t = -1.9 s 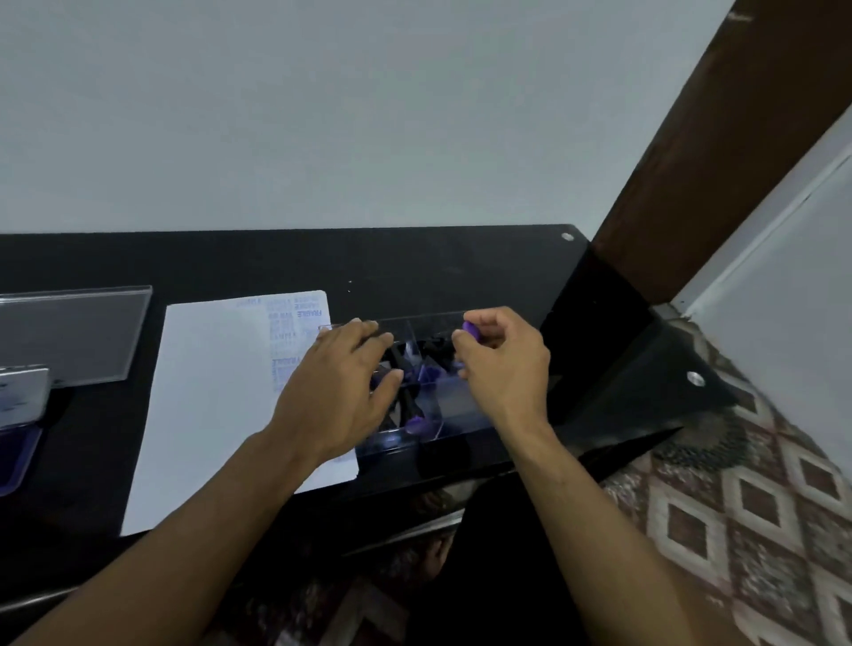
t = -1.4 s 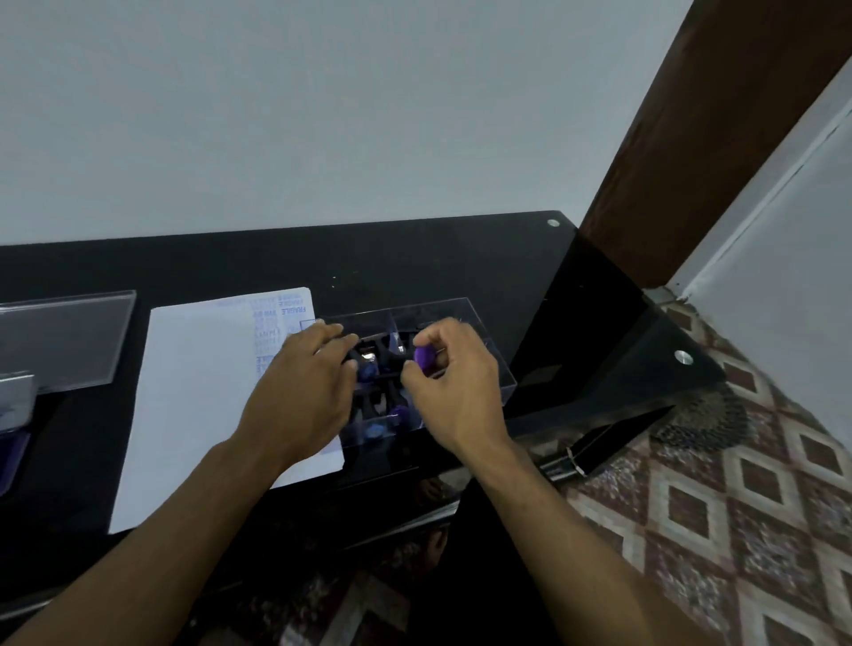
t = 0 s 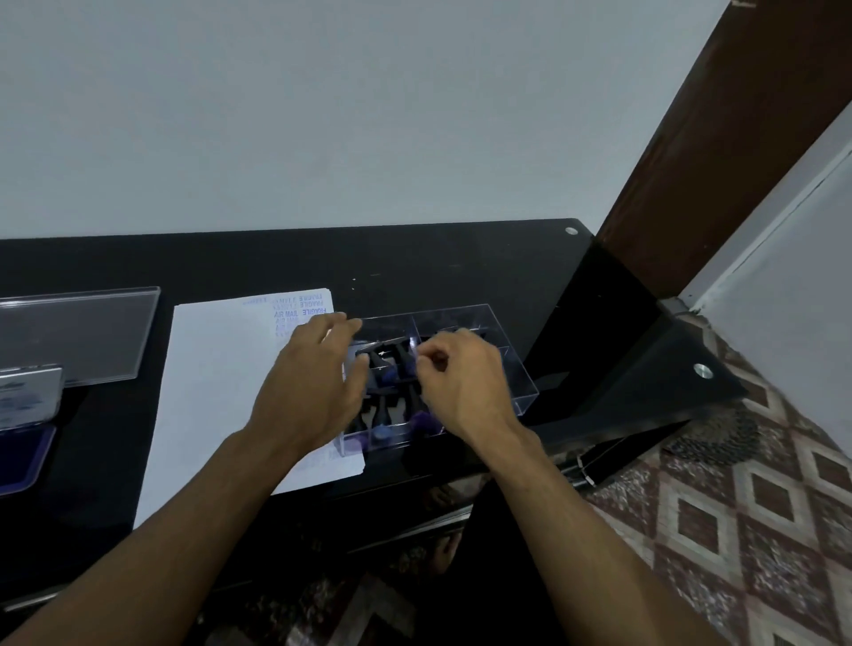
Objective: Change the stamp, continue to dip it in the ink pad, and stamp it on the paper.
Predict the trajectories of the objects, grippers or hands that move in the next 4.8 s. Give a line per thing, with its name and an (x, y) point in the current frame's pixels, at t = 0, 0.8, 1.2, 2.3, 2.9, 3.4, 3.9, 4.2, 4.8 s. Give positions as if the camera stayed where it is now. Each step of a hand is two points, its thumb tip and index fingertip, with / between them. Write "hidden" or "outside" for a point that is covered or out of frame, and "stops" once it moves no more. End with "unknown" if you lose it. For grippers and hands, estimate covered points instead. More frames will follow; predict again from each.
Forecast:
blue-topped rubber stamp: hidden hidden (455, 350) (294, 343) outside outside outside outside outside
left hand: (361, 358)/(354, 326) (421, 357)/(416, 328) (421, 356)/(415, 328) (260, 368)/(247, 333) outside outside outside stops
right hand: (424, 356)/(417, 358) (447, 339)/(467, 368) (466, 338)/(470, 332) (301, 342)/(297, 324) (6, 415)/outside outside outside outside outside

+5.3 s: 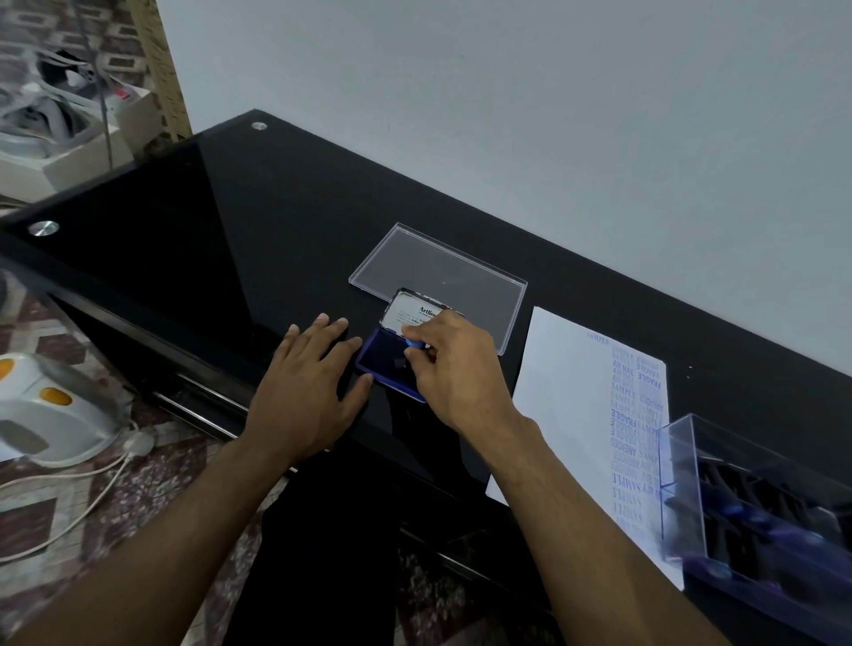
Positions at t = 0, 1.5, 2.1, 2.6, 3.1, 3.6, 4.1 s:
blue-topped rubber stamp: (410, 349) (571, 355) (642, 332) (621, 329) (613, 330) stops
left hand: (368, 375)/(354, 340) (516, 362)/(510, 317) (569, 341)/(568, 313) (569, 341)/(560, 319) stops
right hand: (410, 344)/(404, 325) (579, 351)/(576, 326) (647, 327)/(651, 307) (625, 323)/(623, 308) (616, 323)/(615, 312) (615, 326)/(612, 323) (613, 327)/(612, 320)

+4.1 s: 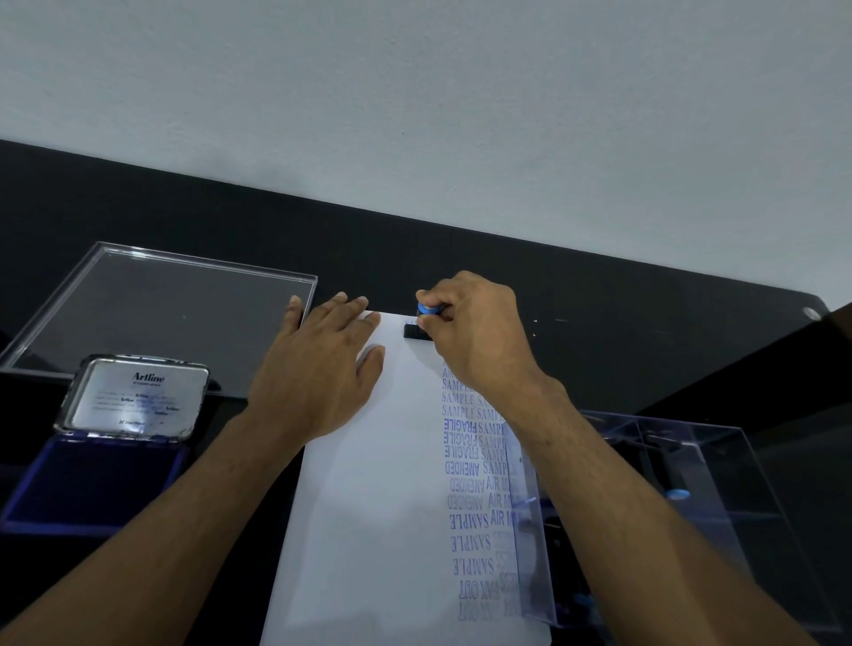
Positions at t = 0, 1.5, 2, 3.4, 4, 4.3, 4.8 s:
blue-topped rubber stamp: (423, 320) (423, 319) (466, 309) (269, 375) (40, 467) (30, 480) (46, 479)
left hand: (378, 346)/(369, 313) (378, 346)/(369, 314) (375, 344)/(370, 312) (178, 419)/(176, 361) (5, 553)/outside (11, 548)/(10, 468) (10, 546)/(16, 468)
right hand: (424, 312)/(423, 301) (423, 309)/(422, 293) (487, 298)/(489, 283) (281, 360)/(276, 330) (48, 458)/(32, 430) (28, 475)/(16, 443) (34, 479)/(36, 444)

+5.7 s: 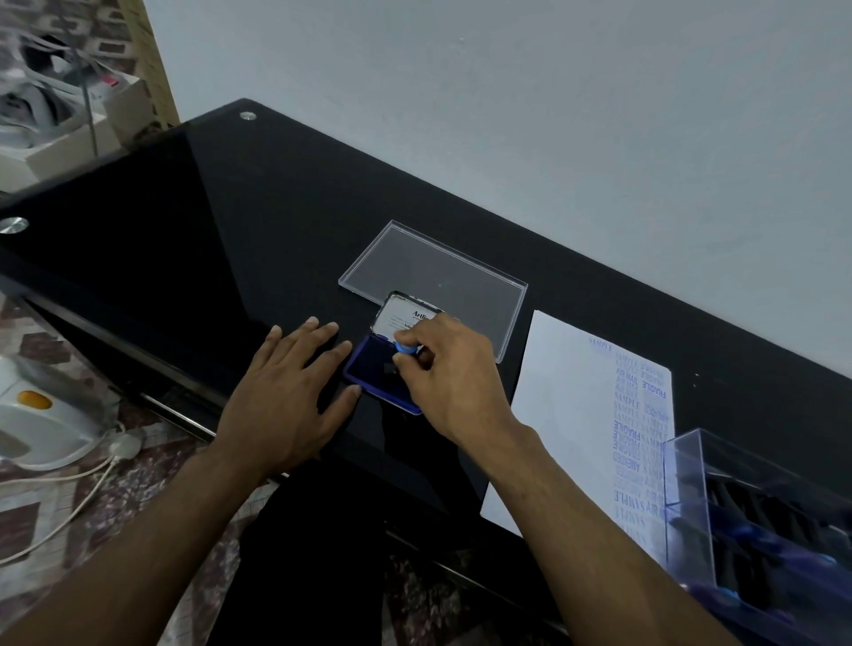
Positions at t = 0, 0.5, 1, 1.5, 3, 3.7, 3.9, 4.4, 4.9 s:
blue-topped rubber stamp: (402, 353) (454, 350) (608, 369) (648, 345) (617, 348) stops
left hand: (356, 386)/(343, 347) (401, 360)/(384, 322) (540, 370)/(532, 326) (583, 350)/(576, 317) (578, 357)/(557, 330) stops
right hand: (400, 351)/(398, 331) (457, 349)/(459, 328) (617, 365)/(619, 347) (654, 338)/(659, 321) (617, 339)/(622, 321) stops

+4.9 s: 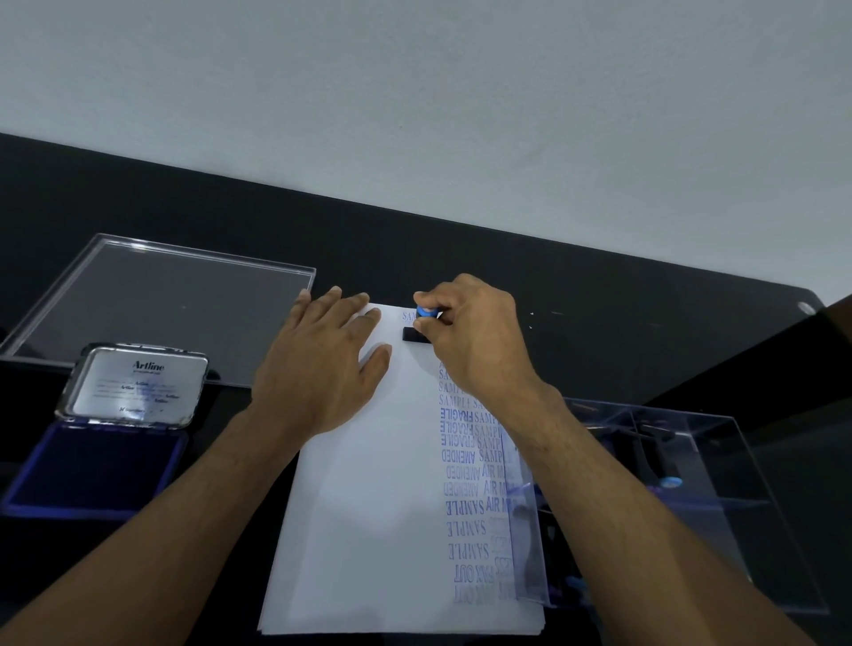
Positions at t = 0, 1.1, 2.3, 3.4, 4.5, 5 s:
blue-topped rubber stamp: (422, 322) (472, 316) (390, 334) (43, 454) (55, 466) (54, 465)
left hand: (385, 346)/(367, 315) (384, 346)/(369, 313) (320, 358)/(305, 307) (23, 537)/(9, 452) (22, 528)/(19, 456) (28, 524)/(21, 455)
right hand: (418, 314)/(420, 294) (497, 307)/(500, 295) (409, 319)/(414, 297) (34, 446)/(29, 414) (40, 472)/(43, 443) (38, 471)/(38, 439)

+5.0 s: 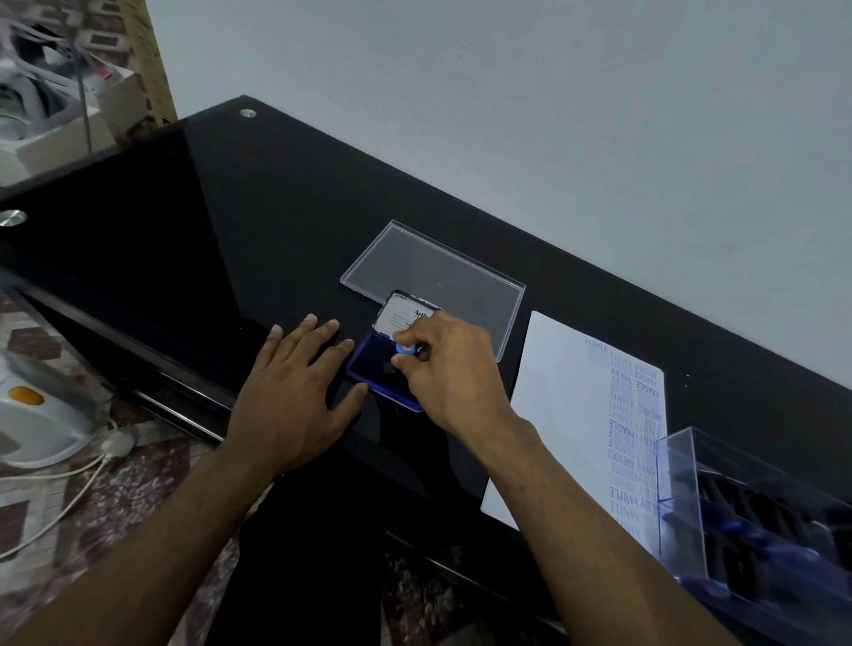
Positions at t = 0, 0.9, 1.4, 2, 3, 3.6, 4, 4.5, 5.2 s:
blue-topped rubber stamp: (402, 353) (402, 351) (411, 349) (573, 375) (626, 349) (613, 354) stops
left hand: (363, 384)/(346, 344) (363, 385)/(346, 344) (366, 382)/(347, 334) (503, 388)/(496, 340) (574, 361)/(560, 336) stops
right hand: (397, 353)/(396, 335) (398, 352)/(395, 330) (408, 349)/(409, 327) (579, 370)/(581, 352) (630, 340)/(634, 325) (618, 344)/(619, 330) (612, 346)/(614, 340) stops

